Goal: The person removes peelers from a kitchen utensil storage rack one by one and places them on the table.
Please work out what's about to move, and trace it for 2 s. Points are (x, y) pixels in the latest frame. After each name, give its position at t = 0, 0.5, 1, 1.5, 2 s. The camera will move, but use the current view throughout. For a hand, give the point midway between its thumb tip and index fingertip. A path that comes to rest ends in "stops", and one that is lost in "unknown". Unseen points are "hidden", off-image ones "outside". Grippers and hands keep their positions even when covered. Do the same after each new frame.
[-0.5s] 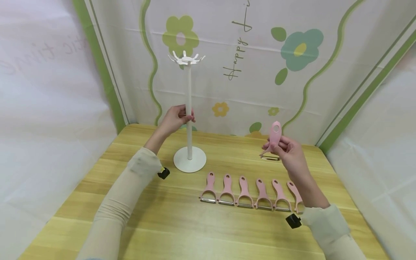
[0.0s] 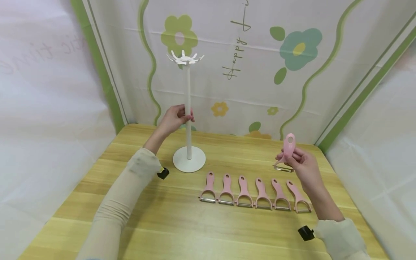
pink Y-shaped peeler: (287, 152) (302, 165) (312, 177) (320, 188) (316, 192)
right hand: (285, 153) (300, 165) (310, 177) (320, 188) (318, 189)

